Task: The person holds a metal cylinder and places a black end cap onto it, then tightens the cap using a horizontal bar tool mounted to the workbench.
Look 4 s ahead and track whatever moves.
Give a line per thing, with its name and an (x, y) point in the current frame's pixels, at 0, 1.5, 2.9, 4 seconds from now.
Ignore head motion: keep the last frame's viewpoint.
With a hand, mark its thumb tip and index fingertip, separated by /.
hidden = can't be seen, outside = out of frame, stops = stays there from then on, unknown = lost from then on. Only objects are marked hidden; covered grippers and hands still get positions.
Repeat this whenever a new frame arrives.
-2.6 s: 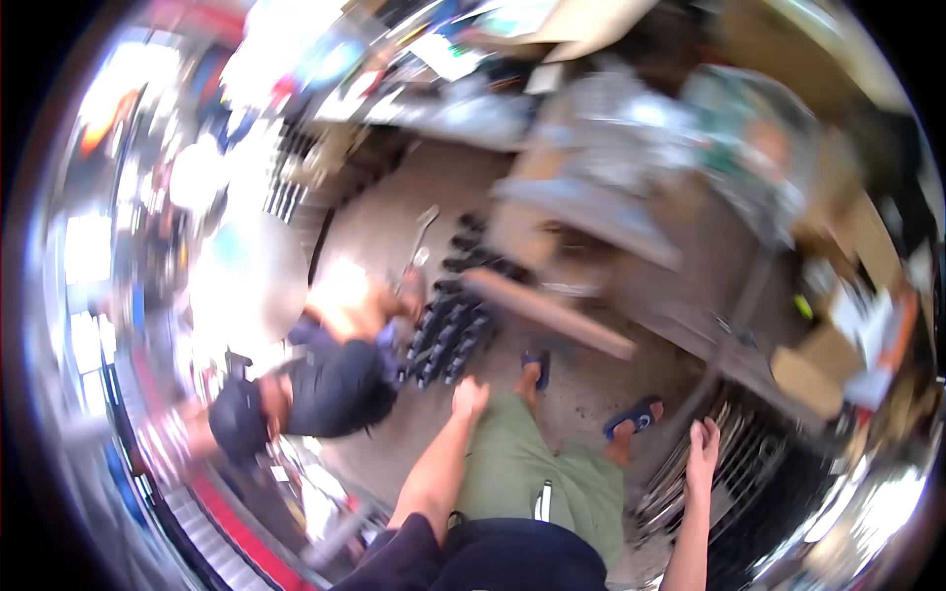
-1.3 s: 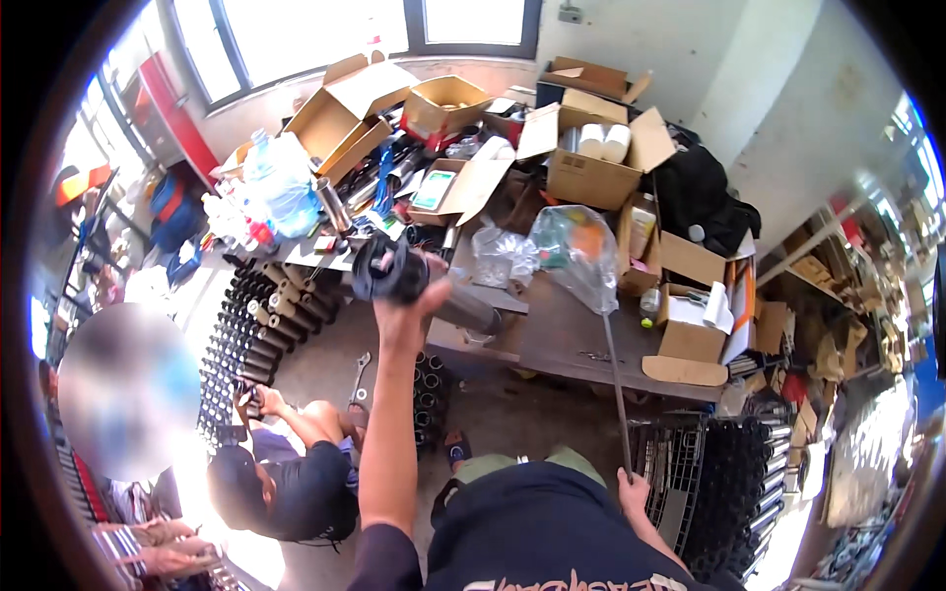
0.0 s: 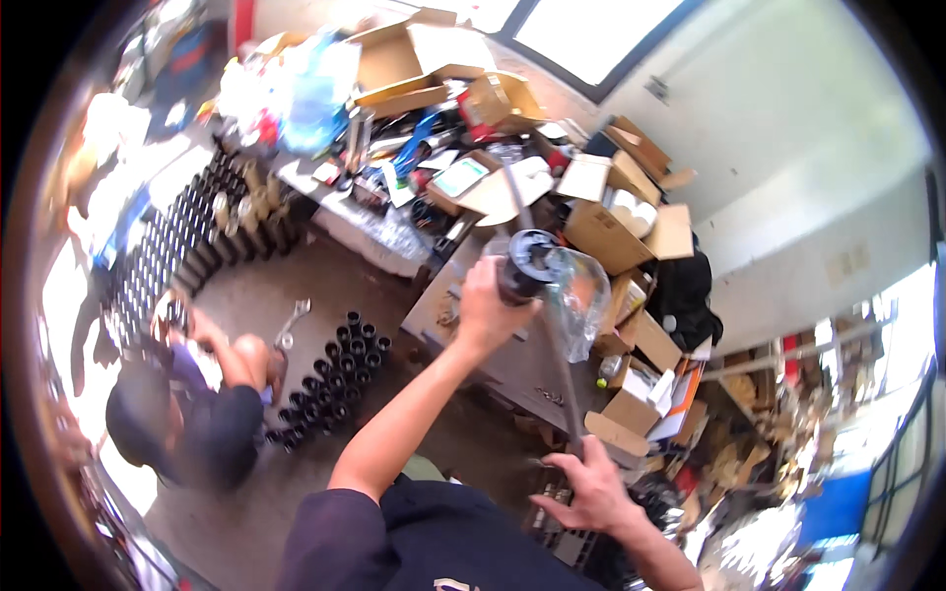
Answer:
steel cylinder with black end caps: (510, 288) (485, 296) (507, 363) (587, 382)
long metal bar: (553, 325) (543, 266) (602, 430) (538, 383)
left hand: (538, 301)/(512, 265) (434, 219)/(413, 209) (509, 327)/(536, 336) (551, 387)/(600, 393)
right hand: (541, 498)/(555, 459) (645, 278)/(644, 281) (624, 495)/(613, 505) (506, 425)/(505, 428)

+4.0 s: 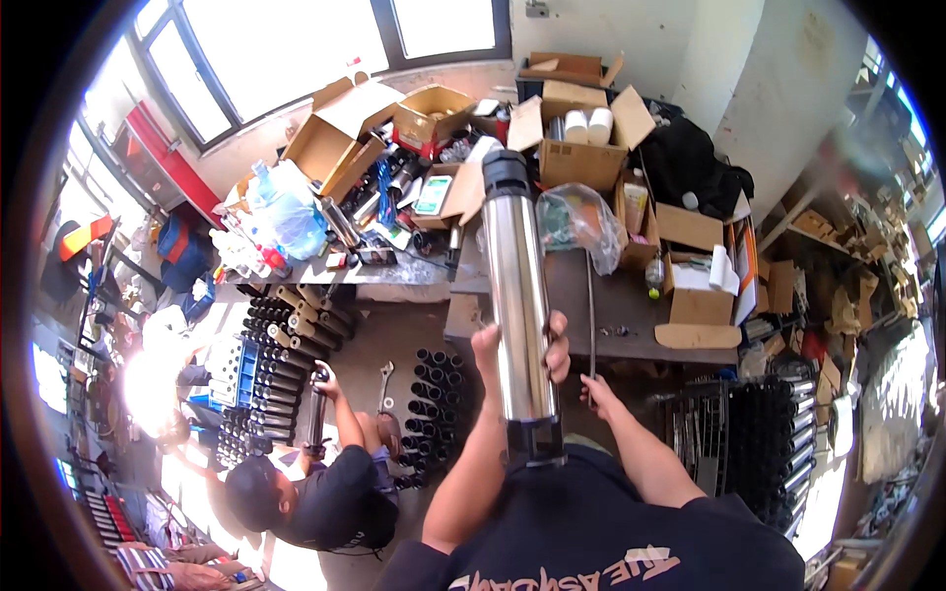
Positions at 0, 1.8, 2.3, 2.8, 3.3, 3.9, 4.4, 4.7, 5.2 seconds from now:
steel cylinder with black end caps: (519, 303) (476, 264) (475, 269) (467, 265) (501, 314) (488, 259) (484, 286) (477, 282) (470, 271)
long metal bar: (591, 322) (587, 232) (588, 230) (581, 239) (620, 305) (614, 329) stops
left hand: (482, 325)/(544, 305) (464, 250)/(480, 251) (458, 258)/(480, 268) (459, 265)/(482, 276) (485, 297)/(517, 287) (475, 278)/(515, 255) (462, 295)/(503, 270) (460, 280)/(502, 288) (453, 268)/(492, 276)
right hand: (582, 376)/(584, 379) (683, 243)/(695, 251) (682, 210)/(688, 225) (688, 225)/(694, 240) (659, 347)/(663, 365) (618, 376)/(609, 384) (606, 380)/(601, 388) (603, 377)/(603, 386) (615, 415)/(616, 425)

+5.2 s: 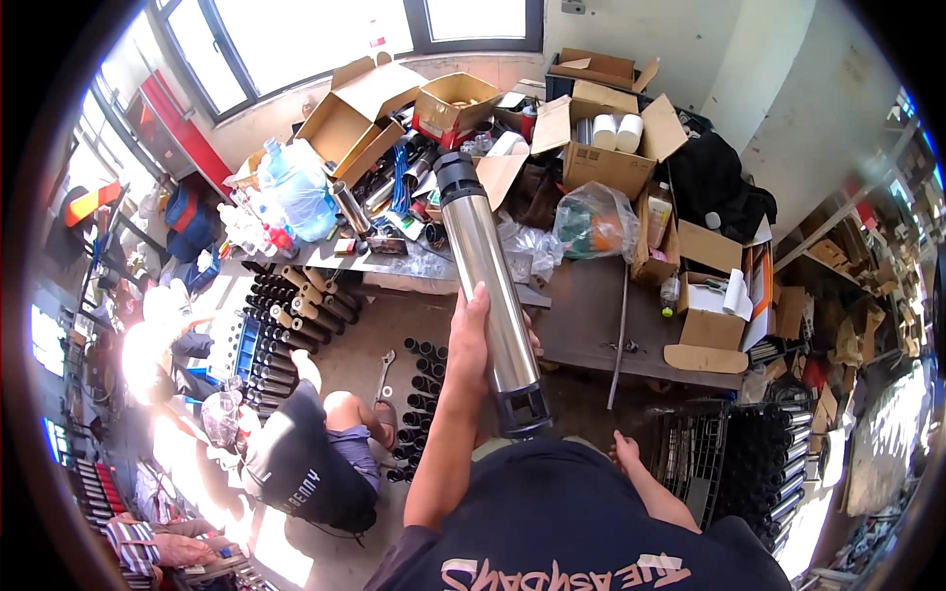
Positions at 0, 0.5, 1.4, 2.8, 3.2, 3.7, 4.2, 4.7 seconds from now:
steel cylinder with black end caps: (488, 288) (493, 290) (494, 321) (727, 510) (710, 529) (710, 513) hidden hidden
left hand: (471, 284)/(511, 294) (472, 299)/(517, 292) (460, 320)/(521, 325) (875, 497)/(896, 464) (493, 479)/(485, 470) (477, 465)/(469, 462) (636, 468)/(632, 462) (492, 434)/(489, 432)
right hand: (615, 428)/(614, 438) (600, 429)/(608, 432) (602, 437)/(609, 439) (739, 505)/(728, 503) (722, 519)/(713, 521) (713, 486)/(718, 485) (686, 474)/(693, 472) (633, 415)/(640, 414)

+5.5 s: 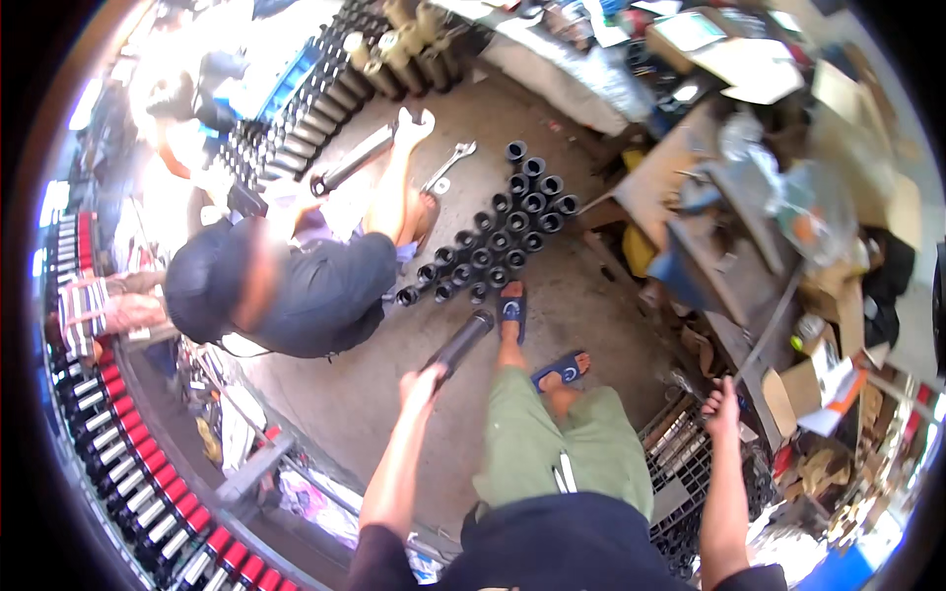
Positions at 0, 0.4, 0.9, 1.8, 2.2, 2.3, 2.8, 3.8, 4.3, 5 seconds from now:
steel cylinder with black end caps: (452, 352) (760, 387) (797, 187) (826, 209) (808, 220) (794, 212) (782, 201) (784, 188) (805, 211) (782, 183)
long metal bar: (761, 337) (739, 376) (733, 417) (835, 373) (917, 421) hidden (744, 116) (851, 154) (879, 234) (863, 249)
left hand: (437, 378)/(435, 388) (770, 448)/(808, 346) (845, 152)/(827, 130) (840, 246)/(848, 186) (866, 236)/(847, 168) (867, 226)/(843, 165) unknown
right hand: (728, 374)/(716, 381) (689, 428)/(673, 442) (651, 476)/(636, 488) (758, 493)/(775, 485) (713, 539)/(758, 534) (694, 527)/(728, 541) (512, 55)/(495, 41) (906, 217)/(903, 210) (892, 345)/(874, 354) (883, 391)/(866, 398)

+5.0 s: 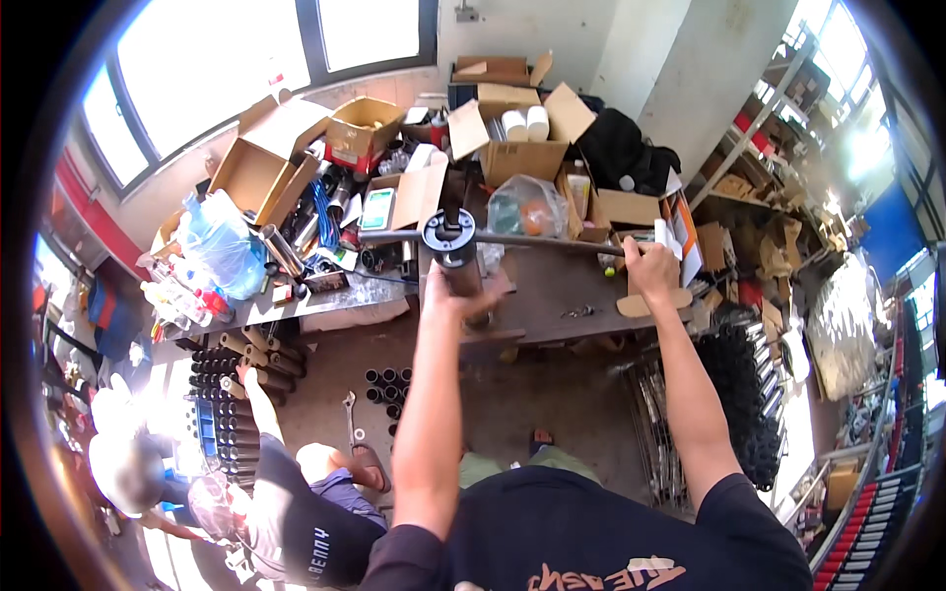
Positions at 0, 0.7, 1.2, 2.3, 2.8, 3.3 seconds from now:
steel cylinder with black end caps: (460, 269) (529, 304) (525, 309) (531, 314) (504, 354) (504, 361)
long metal bar: (510, 239) (552, 321) (545, 320) (551, 322) (567, 351) (574, 359)
left hand: (449, 250)/(474, 269) (520, 330)/(551, 290) (515, 323)/(542, 298) (556, 380)/(546, 331) (480, 340)/(515, 333) (484, 344)/(516, 338)
right hand: (631, 238)/(638, 251) (575, 374)/(578, 397) (569, 374)/(566, 384) (565, 374)/(567, 386) (583, 409)/(583, 421) (595, 411)/(602, 428)

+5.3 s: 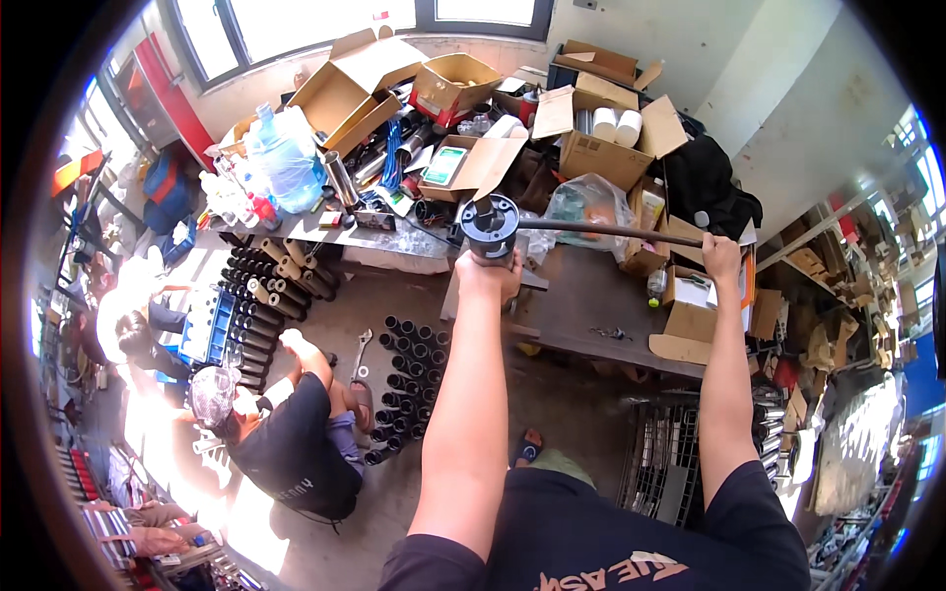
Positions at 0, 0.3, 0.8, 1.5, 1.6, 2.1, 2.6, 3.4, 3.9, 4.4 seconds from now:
steel cylinder with black end caps: (491, 251) (493, 251) (494, 249) (524, 278) (517, 286) (485, 289) (486, 299) (476, 286) (687, 393) (696, 502)
long metal bar: (606, 229) (607, 231) (609, 236) (602, 319) stops
left hand: (478, 250)/(492, 240) (482, 245)/(493, 246) (484, 237)/(501, 237) (486, 255)/(532, 265) (480, 258)/(525, 267) (447, 267)/(508, 261) (455, 287)/(504, 305) (448, 285)/(498, 301) (671, 404)/(673, 379) (675, 423)/(665, 420)
right hand: (708, 232)/(709, 247) (713, 239)/(714, 251) (688, 277)/(693, 294) (594, 366)/(588, 372) (592, 370)/(586, 377) (586, 437)/(590, 442) (570, 423)/(573, 426) (558, 432)/(563, 432) (650, 437)/(641, 431) (708, 509)/(700, 500)

